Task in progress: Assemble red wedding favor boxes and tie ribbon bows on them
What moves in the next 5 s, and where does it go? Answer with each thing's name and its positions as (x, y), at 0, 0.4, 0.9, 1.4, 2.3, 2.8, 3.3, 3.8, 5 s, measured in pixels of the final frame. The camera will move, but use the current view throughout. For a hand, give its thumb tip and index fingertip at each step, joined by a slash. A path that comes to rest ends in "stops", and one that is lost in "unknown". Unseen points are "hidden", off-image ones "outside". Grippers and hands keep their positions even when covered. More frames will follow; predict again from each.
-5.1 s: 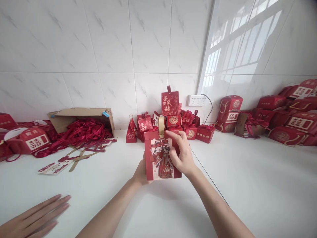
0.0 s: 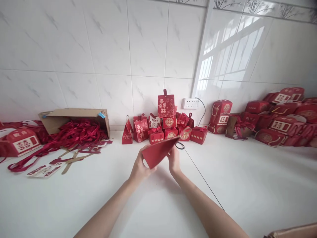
red illustrated favor box with gold loop handle: (158, 152) (156, 142) (155, 144) (157, 147) (159, 153) (162, 154) (163, 154) (166, 151) (166, 157)
left hand: (157, 164)/(149, 146) (155, 157)/(154, 148) (157, 163)/(159, 154) (155, 165)/(157, 153) (151, 166)/(154, 156) (157, 167)/(155, 154) (157, 167)/(157, 153) (157, 162)/(160, 149) (151, 168)/(156, 150)

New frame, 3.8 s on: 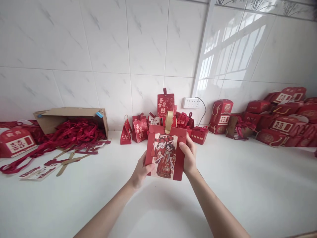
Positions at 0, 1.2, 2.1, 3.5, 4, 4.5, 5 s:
red illustrated favor box with gold loop handle: (165, 153) (166, 158) (165, 157) (165, 157) stops
left hand: (156, 164)/(159, 150) (150, 170)/(155, 151) (151, 169)/(156, 152) (151, 169)/(157, 153) (150, 168)/(157, 154) (150, 169)/(156, 154) (150, 171)/(157, 154)
right hand: (179, 142)/(174, 136) (181, 147)/(174, 145) (179, 146)/(174, 144) (179, 146)/(174, 145) (178, 146)/(173, 145) (177, 146)/(172, 143) (179, 148)/(174, 149)

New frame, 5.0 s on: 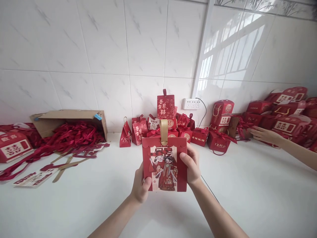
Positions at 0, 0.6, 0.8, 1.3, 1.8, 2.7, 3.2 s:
red illustrated favor box with gold loop handle: (164, 164) (165, 163) (165, 164) (165, 156) (158, 157) (160, 158) (162, 157)
left hand: (150, 176)/(157, 158) (150, 176)/(156, 156) (150, 175)/(156, 156) (139, 160)/(153, 156) (151, 157)/(148, 148) (154, 174)/(145, 151) (154, 171)/(146, 152)
right hand: (180, 152)/(175, 153) (180, 151)/(174, 151) (179, 151)/(174, 151) (178, 141)/(174, 144) (162, 149)/(152, 151) (172, 144)/(169, 142) (174, 143)/(170, 143)

